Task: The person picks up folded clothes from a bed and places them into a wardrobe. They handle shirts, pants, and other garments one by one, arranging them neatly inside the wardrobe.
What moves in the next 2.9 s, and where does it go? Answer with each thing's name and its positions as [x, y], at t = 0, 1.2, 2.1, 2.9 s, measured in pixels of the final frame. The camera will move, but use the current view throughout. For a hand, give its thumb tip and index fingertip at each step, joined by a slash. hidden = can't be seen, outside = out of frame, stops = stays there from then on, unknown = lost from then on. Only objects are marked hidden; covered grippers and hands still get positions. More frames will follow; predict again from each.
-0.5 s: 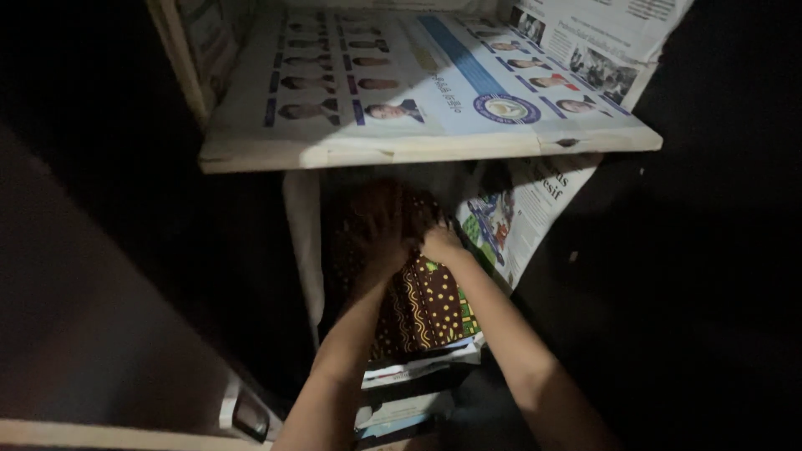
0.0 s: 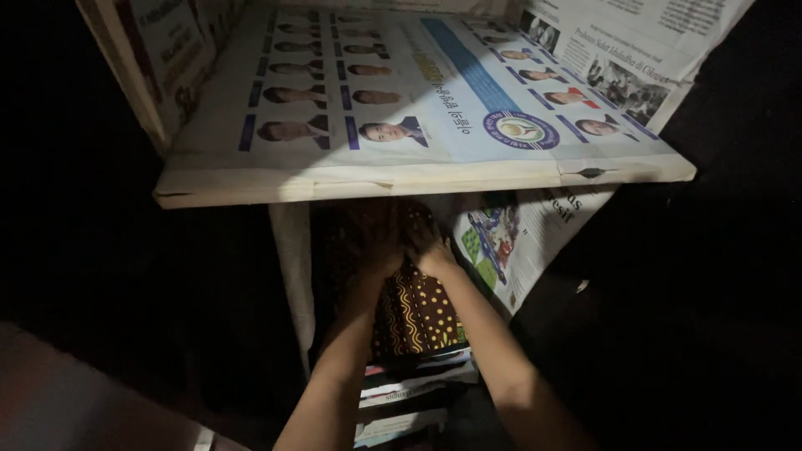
folded brown patterned batik shirt: [395, 278] [391, 293] [391, 326] [391, 326]
left hand: [408, 232]/[402, 222] [403, 345]/[395, 314] outside outside
right hand: [402, 246]/[410, 226] [427, 320]/[430, 293] outside/[378, 441] outside

